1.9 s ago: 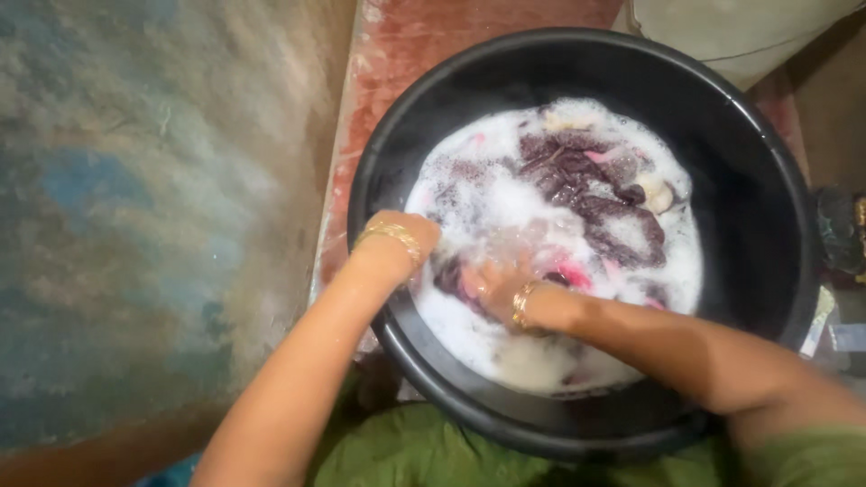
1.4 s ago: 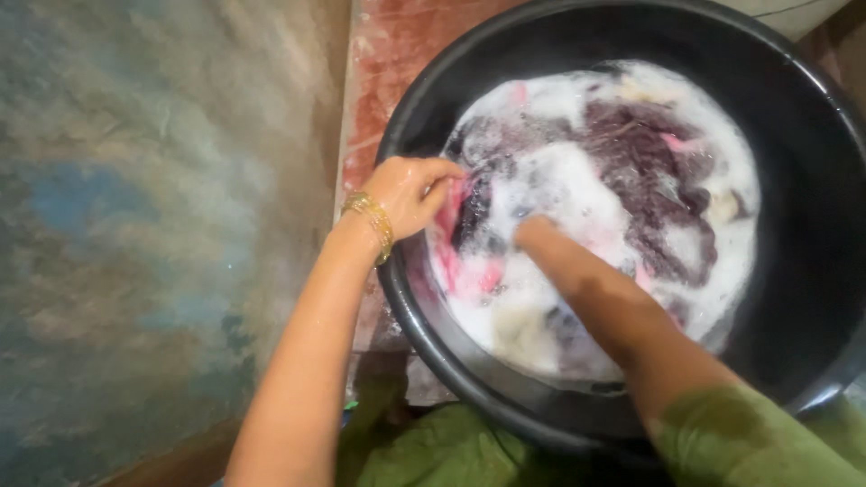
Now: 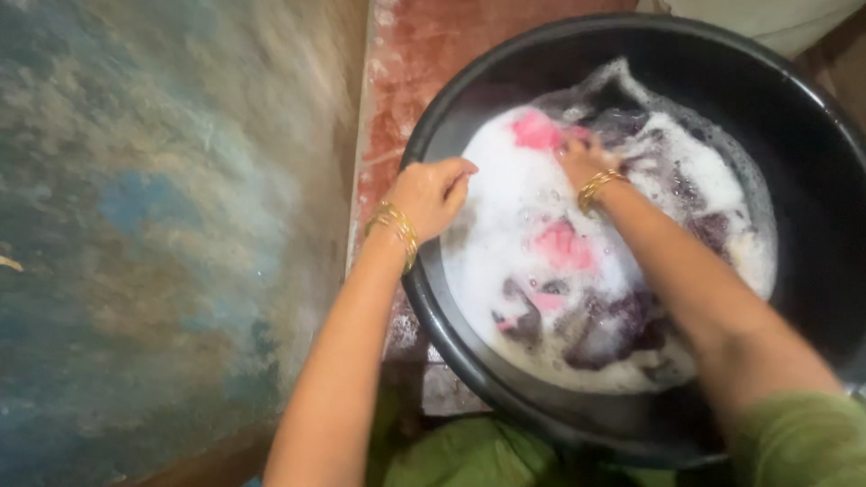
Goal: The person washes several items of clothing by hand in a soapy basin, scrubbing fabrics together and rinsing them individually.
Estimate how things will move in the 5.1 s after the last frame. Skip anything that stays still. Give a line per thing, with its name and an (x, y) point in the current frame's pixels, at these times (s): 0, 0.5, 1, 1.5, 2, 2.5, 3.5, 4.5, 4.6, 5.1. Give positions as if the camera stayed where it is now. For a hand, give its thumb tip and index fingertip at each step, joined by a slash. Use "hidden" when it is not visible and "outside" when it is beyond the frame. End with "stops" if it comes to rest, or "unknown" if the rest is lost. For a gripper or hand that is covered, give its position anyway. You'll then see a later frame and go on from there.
dark purple and pink floral cloth: (609, 237) (625, 224) (616, 218) (615, 216) (599, 226) (601, 208) (616, 209) (639, 224) (645, 225) (634, 227)
right hand: (557, 182)/(552, 156) (543, 300)/(534, 289) (519, 272)/(504, 242) (552, 305)/(516, 277) (575, 326)/(530, 298) (554, 281)/(519, 256) (571, 291)/(532, 265) (566, 310)/(535, 299) (546, 288)/(521, 275) (527, 251)/(511, 239)

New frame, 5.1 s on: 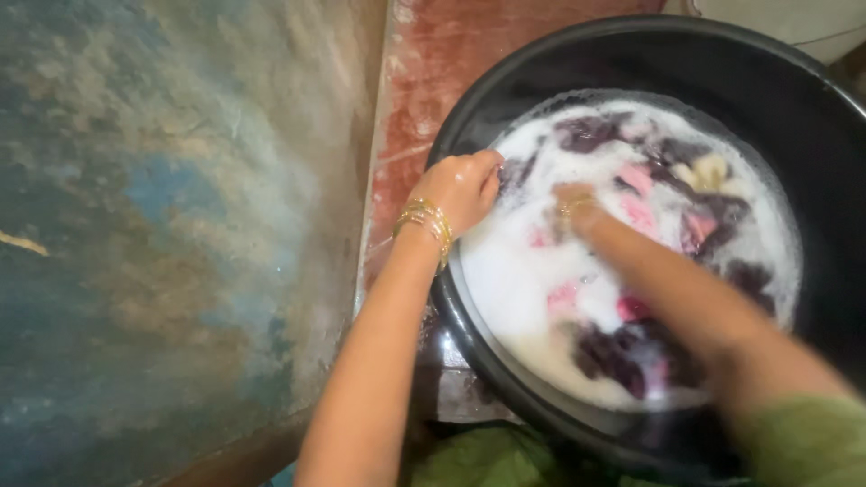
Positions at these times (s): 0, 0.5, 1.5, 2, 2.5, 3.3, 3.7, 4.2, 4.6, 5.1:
dark purple and pink floral cloth: (656, 237) (664, 235) (636, 249) (644, 243) (643, 158) (610, 221) (570, 230) (631, 223) (585, 221) (457, 206)
left hand: (492, 174)/(498, 162) (489, 171)/(494, 159) (489, 171)/(494, 160) (491, 168)/(494, 162) (548, 218)/(529, 189) (490, 189)/(484, 193) (581, 254)/(572, 214) (565, 192)/(559, 168) (587, 145)/(585, 136) (328, 80)/(344, 86)
right hand: (543, 257)/(528, 244) (559, 319)/(545, 310) (566, 328)/(568, 325) (517, 275)/(520, 285) (809, 14)/outside (516, 285)/(509, 269) (562, 233)/(542, 221) (633, 190)/(632, 186) (598, 188)/(582, 181) (580, 196)/(552, 179)

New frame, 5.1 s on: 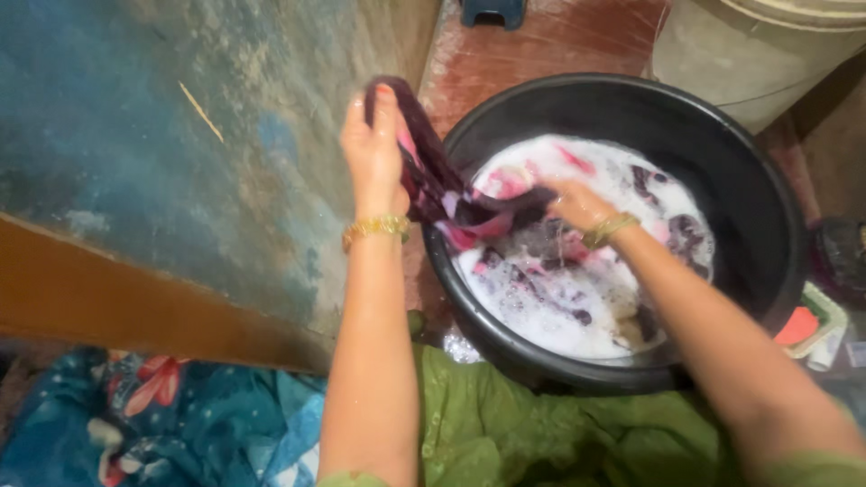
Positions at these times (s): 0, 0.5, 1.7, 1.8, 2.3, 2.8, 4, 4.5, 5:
dark purple and pink floral cloth: (453, 189) (544, 195) (526, 213) (526, 210) (494, 180) (496, 165) (550, 218) (533, 209) (491, 184)
left hand: (383, 87)/(391, 94) (541, 184)/(558, 182) (510, 158)/(494, 140) (527, 160)/(521, 146) (504, 114)/(475, 103) (410, 82)/(372, 69) (498, 272)/(481, 246) (543, 188)/(528, 155) (456, 81)/(449, 95)
right hand: (546, 202)/(526, 189) (549, 169)/(544, 160) (565, 170)/(567, 166) (540, 165)/(534, 175) (509, 175)/(501, 185) (624, 130)/(619, 132) (550, 285)/(548, 279) (531, 163)/(528, 154) (547, 237)/(549, 227)

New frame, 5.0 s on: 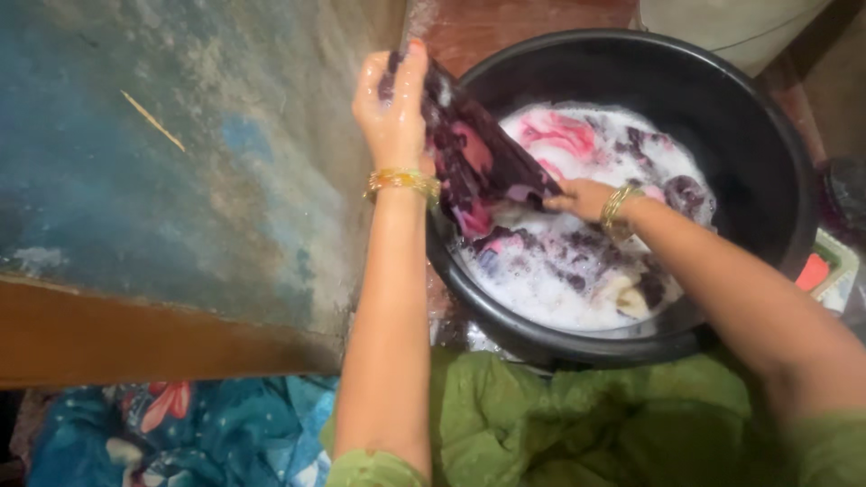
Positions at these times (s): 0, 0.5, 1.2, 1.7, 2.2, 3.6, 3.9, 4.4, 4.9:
dark purple and pink floral cloth: (474, 160) (542, 122) (486, 157) (494, 142) (530, 115) (508, 176) (475, 173) (539, 134) (570, 165)
left hand: (415, 52)/(411, 68) (407, 62)/(391, 51) (477, 78)/(459, 82) (377, 59)/(362, 71) (368, 59)/(352, 64) (488, 130)/(482, 123) (418, 84)/(418, 73) (353, 74)/(346, 55) (431, 100)/(426, 87)

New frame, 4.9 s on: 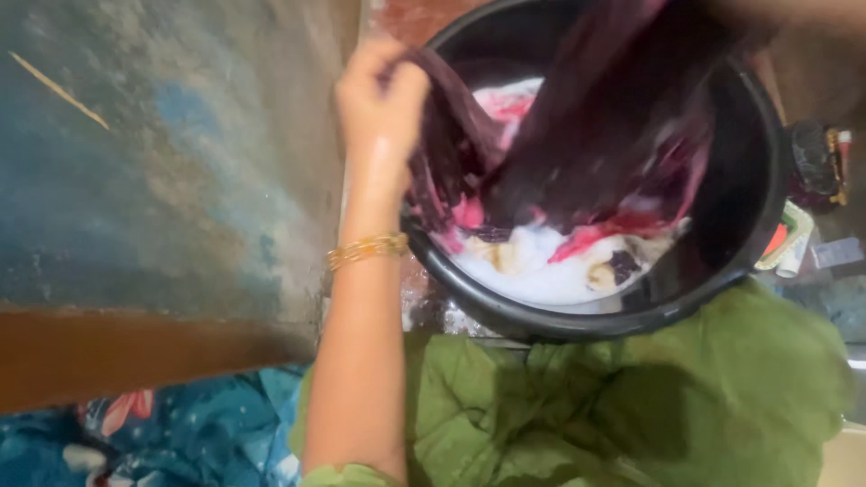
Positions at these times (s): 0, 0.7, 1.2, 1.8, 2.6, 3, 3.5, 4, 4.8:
dark purple and pink floral cloth: (568, 149) (565, 185) (517, 196) (534, 196) (485, 157) (501, 153) (508, 201) (513, 188) (516, 179)
left hand: (417, 72)/(412, 57) (480, 227)/(482, 215) (472, 156)/(459, 154) (491, 155)/(480, 148) (438, 86)/(429, 61) (395, 80)/(378, 57) (462, 160)/(450, 147) (466, 218)/(461, 219) (468, 178)/(452, 172)
right hand: (663, 76)/(624, 65) (522, 248)/(514, 235) (509, 188)/(514, 163) (528, 150)/(531, 150) (498, 195)/(501, 170) (571, 178)/(566, 165) (533, 218)/(525, 189) (513, 253)/(503, 237) (504, 200)/(496, 164)

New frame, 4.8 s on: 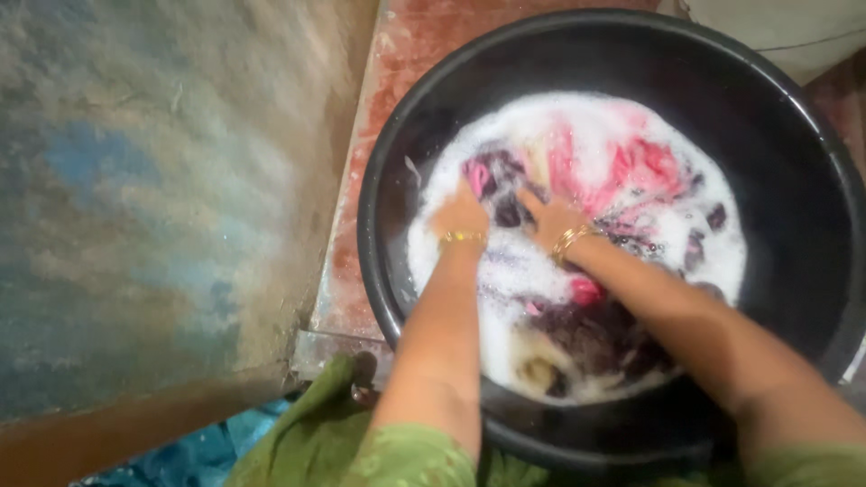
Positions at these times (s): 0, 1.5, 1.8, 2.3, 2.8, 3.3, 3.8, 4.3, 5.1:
dark purple and pink floral cloth: (541, 203) (564, 160) (532, 161) (569, 182) (539, 226) (553, 209) (538, 224) (489, 155) (437, 180)
left hand: (487, 198)/(469, 188) (540, 286)/(495, 137) (544, 266)/(527, 218) (587, 262)/(533, 167) (596, 274)/(584, 195) (595, 245)/(575, 213) (598, 239)/(584, 196) (510, 151)/(527, 148) (484, 186)/(484, 167)
right hand: (525, 226)/(521, 184) (576, 156)/(598, 115) (552, 157)/(559, 116) (605, 160)/(590, 143) (539, 229)/(529, 189) (570, 156)/(562, 160) (605, 138)/(545, 113) (487, 271)/(542, 156) (449, 254)/(461, 186)

